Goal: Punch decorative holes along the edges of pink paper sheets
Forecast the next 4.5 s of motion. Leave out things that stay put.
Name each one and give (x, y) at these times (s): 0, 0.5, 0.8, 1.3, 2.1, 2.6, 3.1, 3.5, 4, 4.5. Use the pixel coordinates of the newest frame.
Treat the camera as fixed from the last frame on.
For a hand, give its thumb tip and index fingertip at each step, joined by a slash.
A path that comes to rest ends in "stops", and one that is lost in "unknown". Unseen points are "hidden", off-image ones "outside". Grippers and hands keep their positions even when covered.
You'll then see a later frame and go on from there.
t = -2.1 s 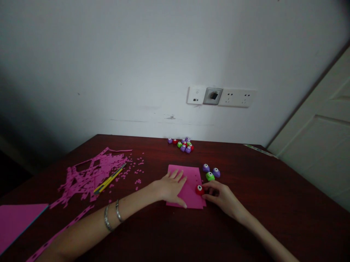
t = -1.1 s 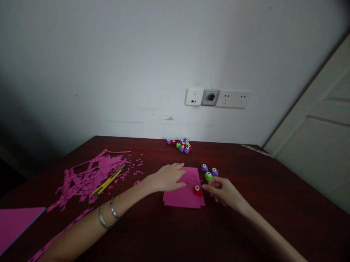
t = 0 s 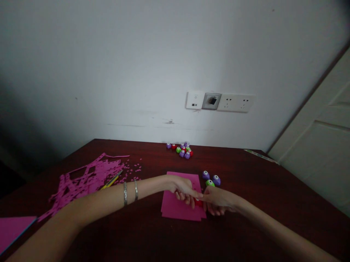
left hand: (205, 202)/(193, 210) (205, 201)/(195, 212) (205, 201)/(195, 212) (205, 199)/(193, 210) (204, 198)/(192, 206) (192, 214)/(192, 193) (189, 217)/(191, 190) stops
right hand: (194, 196)/(207, 213) (193, 195)/(208, 211) (194, 196)/(207, 209) (190, 194)/(204, 208) (193, 196)/(206, 212) (192, 195)/(206, 212) (194, 194)/(206, 211) (197, 187)/(208, 210) (201, 205)/(200, 198) (201, 205)/(200, 201)

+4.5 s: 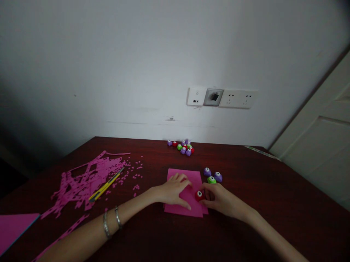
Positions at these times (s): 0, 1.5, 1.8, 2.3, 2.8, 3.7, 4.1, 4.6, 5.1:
red craft punch: (200, 196) (201, 196) (201, 195) (204, 182) (205, 176) (205, 179) (214, 175) (226, 188) (224, 189)
pink paper sheet with punched holes: (184, 192) (184, 192) (184, 191) (186, 182) (185, 174) (182, 172) (182, 173) (184, 185) (185, 190)
left hand: (192, 212)/(193, 189) (192, 212)/(192, 188) (192, 202)/(192, 184) (175, 161)/(171, 160) (177, 160)/(179, 164) (175, 168)/(178, 163) (176, 170)/(178, 165) (179, 180)/(180, 172) (173, 183)/(170, 163)
right hand: (203, 201)/(201, 198) (203, 201)/(202, 198) (203, 200)/(202, 196) (204, 188)/(203, 183) (206, 182)/(204, 175) (207, 184)/(205, 179) (214, 180)/(213, 177) (228, 192)/(227, 189) (226, 193)/(225, 191)

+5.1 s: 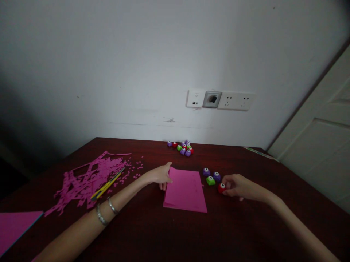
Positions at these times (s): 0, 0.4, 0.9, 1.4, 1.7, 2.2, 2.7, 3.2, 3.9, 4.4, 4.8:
purple craft punch: (170, 144) (170, 144) (170, 144) (170, 144) (170, 144) (170, 144) (169, 144) (169, 143) (174, 141) (187, 162) (190, 171)
left hand: (173, 182)/(170, 163) (172, 185)/(171, 164) (172, 186)/(173, 165) (172, 186)/(173, 166) (173, 181)/(173, 167) (168, 146)/(165, 143) (170, 145)/(168, 145) (170, 145)/(168, 145) (174, 144)/(172, 143) (186, 167)/(185, 161) (189, 176)/(190, 169)
right hand: (224, 192)/(224, 190) (224, 193)/(223, 189) (213, 187)/(217, 193) (202, 195)/(201, 199) (202, 195)/(202, 199) (202, 195)/(203, 200) (202, 196)/(202, 200) stops

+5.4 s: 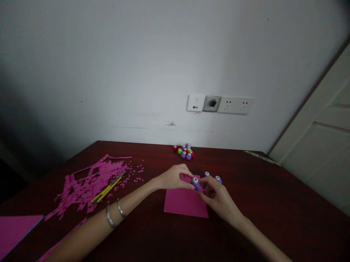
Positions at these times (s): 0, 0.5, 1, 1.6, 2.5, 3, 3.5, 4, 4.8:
purple craft punch: (196, 184) (196, 185) (203, 191) (207, 200) (206, 202) (207, 199) stops
left hand: (194, 189)/(196, 180) (195, 191)/(197, 182) (180, 176)/(180, 171) (176, 183)/(175, 176) (175, 183)/(174, 175) (173, 175)/(174, 176) stops
right hand: (199, 191)/(198, 185) (198, 191)/(198, 187) (206, 195)/(206, 192) (209, 206)/(208, 201) (208, 207)/(207, 201) (209, 204)/(208, 199) stops

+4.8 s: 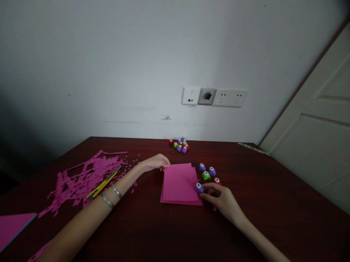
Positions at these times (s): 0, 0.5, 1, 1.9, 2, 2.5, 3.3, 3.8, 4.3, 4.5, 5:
purple craft punch: (200, 188) (198, 192) stops
left hand: (170, 167)/(170, 169) (170, 169)/(171, 171) (175, 190)/(180, 165) (178, 205)/(184, 170) (182, 198)/(186, 168) (195, 178)/(187, 188) (205, 191)/(192, 201) (205, 189)/(191, 200) (203, 190)/(191, 201) (201, 188)/(192, 188) (188, 202)/(189, 183)
right hand: (201, 193)/(200, 188) (200, 198)/(198, 190) (200, 200)/(197, 191) (201, 199)/(199, 192) (201, 197)/(201, 192) (195, 186)/(206, 200) (191, 190)/(205, 203) (191, 193)/(202, 202) unknown

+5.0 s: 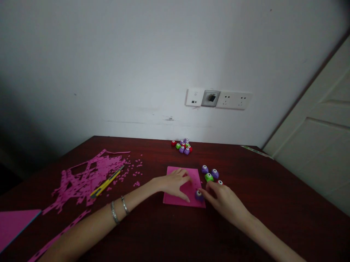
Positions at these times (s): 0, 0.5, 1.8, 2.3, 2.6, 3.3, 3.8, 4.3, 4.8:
purple craft punch: (200, 195) (199, 195) (212, 193) stops
left hand: (191, 204)/(192, 185) (189, 204)/(192, 184) (189, 203)/(192, 185) (190, 204)/(192, 185) (189, 204)/(192, 185) (187, 175)/(187, 173) (171, 146)/(168, 145) (175, 146)/(172, 145) (174, 144)/(172, 145)
right hand: (201, 191)/(208, 197) (204, 201)/(200, 186) (216, 196)/(212, 190) (217, 198)/(212, 187) (233, 177)/(232, 182) (227, 184)/(229, 188) stops

